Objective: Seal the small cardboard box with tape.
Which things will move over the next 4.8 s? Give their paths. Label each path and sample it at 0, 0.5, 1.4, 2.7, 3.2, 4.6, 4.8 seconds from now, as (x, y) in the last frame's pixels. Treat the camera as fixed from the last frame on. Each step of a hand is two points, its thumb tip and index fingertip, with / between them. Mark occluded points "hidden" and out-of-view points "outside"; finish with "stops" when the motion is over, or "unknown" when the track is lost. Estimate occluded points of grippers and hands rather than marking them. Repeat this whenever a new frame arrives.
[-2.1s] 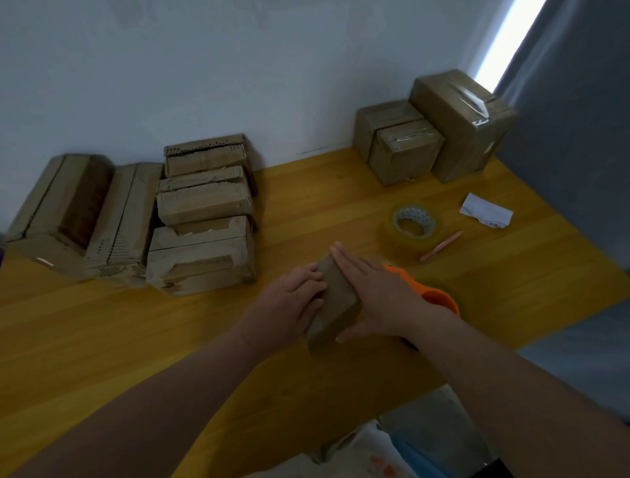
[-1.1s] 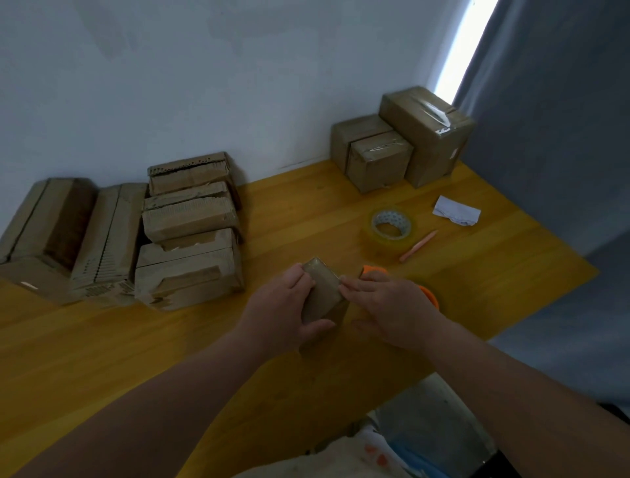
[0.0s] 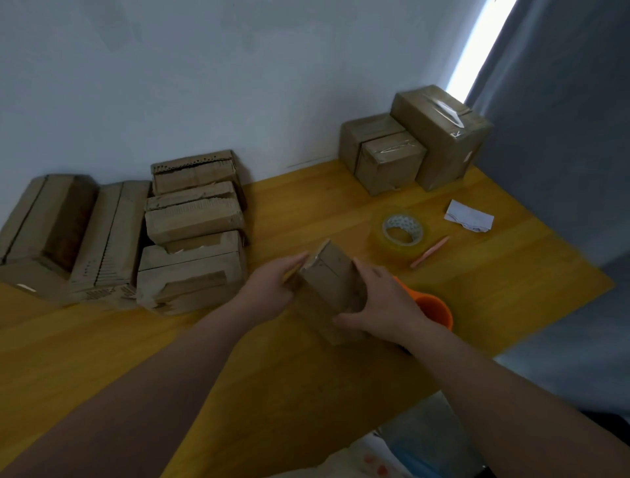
small cardboard box: (330, 291) (327, 274) (344, 278) (340, 279) (340, 279) (337, 270) (337, 271)
orange and blue tape dispenser: (423, 307) (406, 304) (423, 254) (404, 304) (417, 316) (387, 321) (399, 323)
left hand: (295, 286)/(308, 245) (338, 300)/(329, 261) (331, 303)/(349, 279) (304, 270)/(307, 276) (288, 281)/(283, 299) (327, 333)/(338, 276) (327, 333)/(337, 275)
right hand: (331, 316)/(355, 252) (377, 301)/(395, 290) (389, 276)/(431, 236) (392, 335)/(377, 253) (416, 345)/(394, 273) (380, 350)/(374, 284) (397, 357)/(383, 288)

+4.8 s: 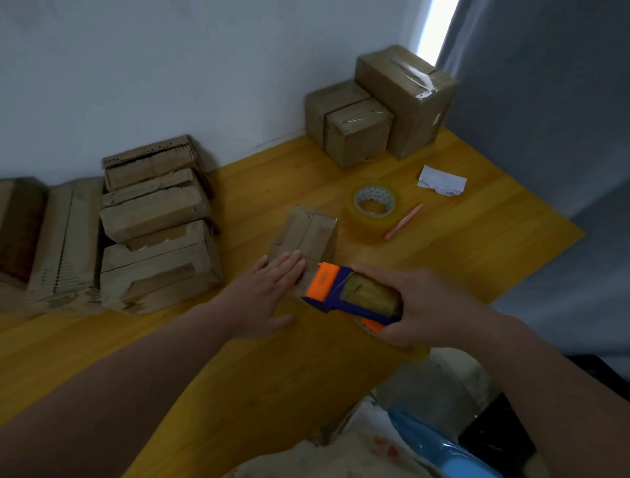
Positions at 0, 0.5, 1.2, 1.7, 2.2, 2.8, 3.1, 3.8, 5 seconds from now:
small cardboard box: (302, 250) (303, 249) (302, 251) (286, 283) (305, 282) (297, 284) (295, 283) (303, 285) (305, 285)
orange and blue tape dispenser: (358, 297) (354, 304) (380, 265) (379, 281) (395, 279) stops
left hand: (302, 314)/(306, 254) (296, 317)/(315, 259) (275, 287)/(306, 257) (281, 233)/(298, 234) (314, 273)/(320, 245) (320, 317)/(321, 262) (320, 315)/(321, 261) (302, 291)/(289, 267) (305, 289)/(298, 270)
right hand: (369, 329)/(351, 262) (357, 323)/(337, 269) (375, 281)/(375, 236) (367, 283)/(366, 257) (341, 264)/(340, 245) (324, 266)/(332, 269) (324, 255)/(332, 266) (304, 241)/(312, 239) (307, 238)/(302, 247)

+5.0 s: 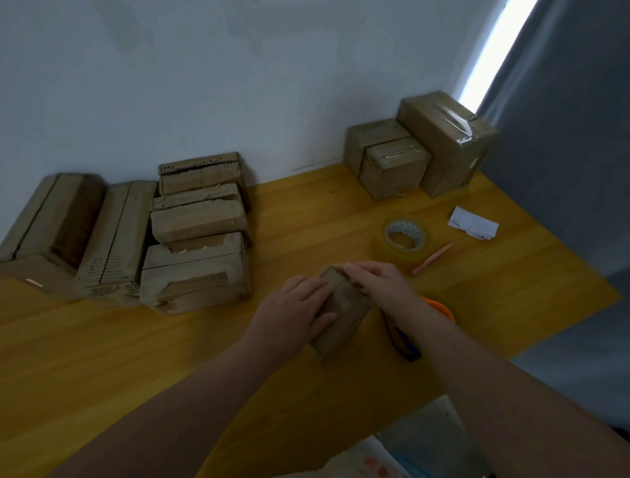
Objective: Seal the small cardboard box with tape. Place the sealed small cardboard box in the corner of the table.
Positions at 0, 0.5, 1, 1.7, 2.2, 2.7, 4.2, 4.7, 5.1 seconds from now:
small cardboard box: (337, 309) (333, 309) (337, 313) (327, 295) (362, 203) (428, 171) (413, 185) stops
small cardboard box with torn surface: (195, 272) (195, 272) (195, 272) (195, 272) (195, 272) (195, 272) (198, 269) (236, 282) (305, 299)
orange and blue tape dispenser: (418, 320) (418, 320) (418, 320) (418, 320) (418, 320) (418, 320) (418, 320) (418, 320) (412, 308)
left hand: (334, 313)/(327, 293) (327, 319)/(327, 296) (337, 319)/(327, 287) (333, 304)/(312, 263) (362, 217)/(361, 170) (366, 196)/(365, 175) (239, 277)/(212, 235) (257, 311)/(251, 255) (324, 342)/(313, 280)
right hand: (342, 263)/(335, 271) (324, 335)/(324, 258) (352, 362)/(345, 277) (355, 294)/(358, 261) (375, 232)/(372, 153) (419, 190)/(406, 133) (322, 247)/(306, 226) (327, 295)/(326, 271) (389, 309)/(403, 287)

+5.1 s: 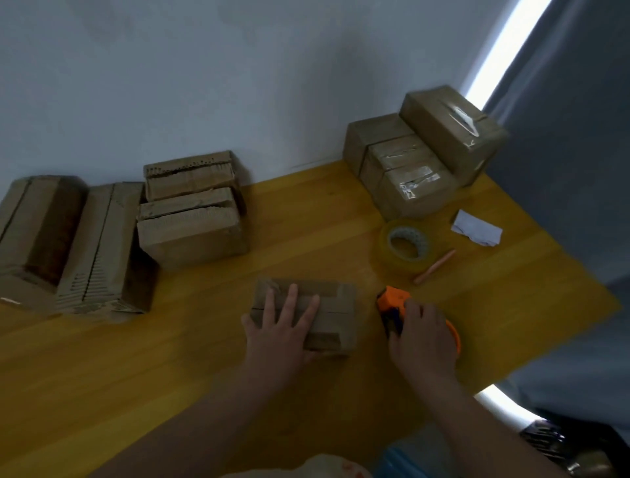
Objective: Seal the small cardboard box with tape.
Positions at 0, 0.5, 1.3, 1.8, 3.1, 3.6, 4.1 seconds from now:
small cardboard box with torn surface: (304, 315) (321, 325) (325, 336) (325, 342) stops
orange and blue tape dispenser: (415, 323) (410, 280) (331, 289) (339, 292) (308, 311) (307, 310) (312, 307)
left hand: (324, 361)/(312, 294) (330, 353)/(324, 305) (306, 362)/(304, 316) (284, 286)/(296, 293) (263, 311)/(267, 334) (281, 346)/(259, 299) (302, 339)/(282, 286)
right hand: (392, 325)/(407, 302) (421, 283)/(421, 258) (348, 308)/(330, 248) (353, 321)/(339, 255) (314, 319)/(279, 278) (313, 317)/(280, 275) (320, 317)/(287, 278)

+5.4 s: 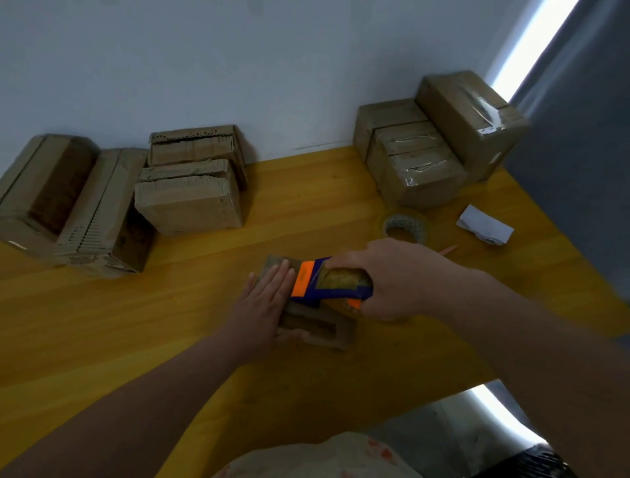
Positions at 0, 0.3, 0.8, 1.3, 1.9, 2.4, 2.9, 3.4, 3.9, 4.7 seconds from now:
small cardboard box with torn surface: (308, 304) (309, 299) (303, 296) (288, 273) (297, 275) (296, 274) (300, 272) (299, 260) (308, 261) (333, 267)
orange and blue tape dispenser: (337, 283) (371, 297) (372, 305) (345, 294) (402, 331) (373, 318) (382, 337) (405, 300) (405, 294) (412, 291)
left hand: (311, 332)/(292, 268) (305, 328)/(298, 259) (336, 344)/(325, 268) (317, 330)/(309, 249) (318, 326)/(329, 264) (321, 321)/(337, 272) (318, 318)/(339, 270) (344, 293)/(335, 249) (316, 302)/(343, 268) (351, 249)/(356, 270)
right hand: (346, 297)/(314, 250) (382, 319)/(353, 264) (380, 331)/(364, 271) (350, 319)/(345, 264) (405, 365)/(397, 309) (375, 330)/(358, 286) (371, 334)/(362, 308) (402, 322)/(418, 274) (398, 329)/(417, 282) (417, 330)/(424, 280)

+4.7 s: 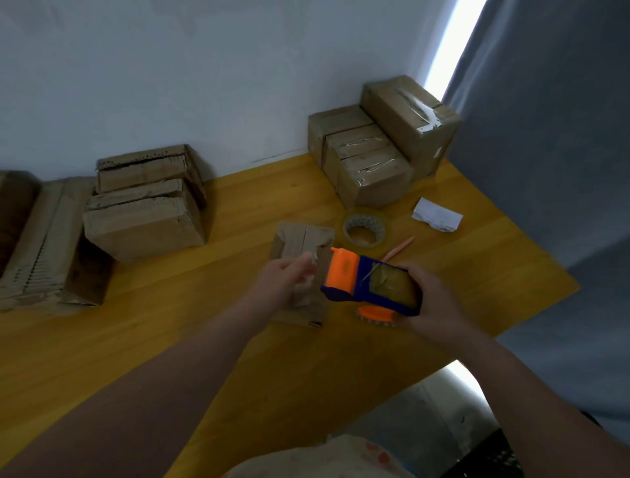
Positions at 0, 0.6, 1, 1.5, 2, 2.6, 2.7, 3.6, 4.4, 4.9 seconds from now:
orange and blue tape dispenser: (374, 285) (356, 289) (373, 303) (369, 313) (362, 316) (362, 317) (359, 318) (352, 315) (379, 321) (358, 319)
left hand: (311, 252)/(320, 271) (303, 278)/(301, 287) (249, 286)/(244, 298) (253, 287)/(248, 309) (255, 293)/(254, 312) (257, 299)/(251, 276) (273, 304)/(256, 268) (291, 338)/(283, 275) (303, 348)/(306, 281) (297, 344)/(304, 281)
right hand: (383, 321)/(383, 273) (360, 324)/(364, 263) (382, 338)/(362, 270) (378, 343)/(361, 278) (372, 345)/(358, 284) (369, 347)/(357, 286) (365, 347)/(355, 288) (364, 344)/(351, 283) (387, 349)/(374, 285) (364, 331)/(347, 289)

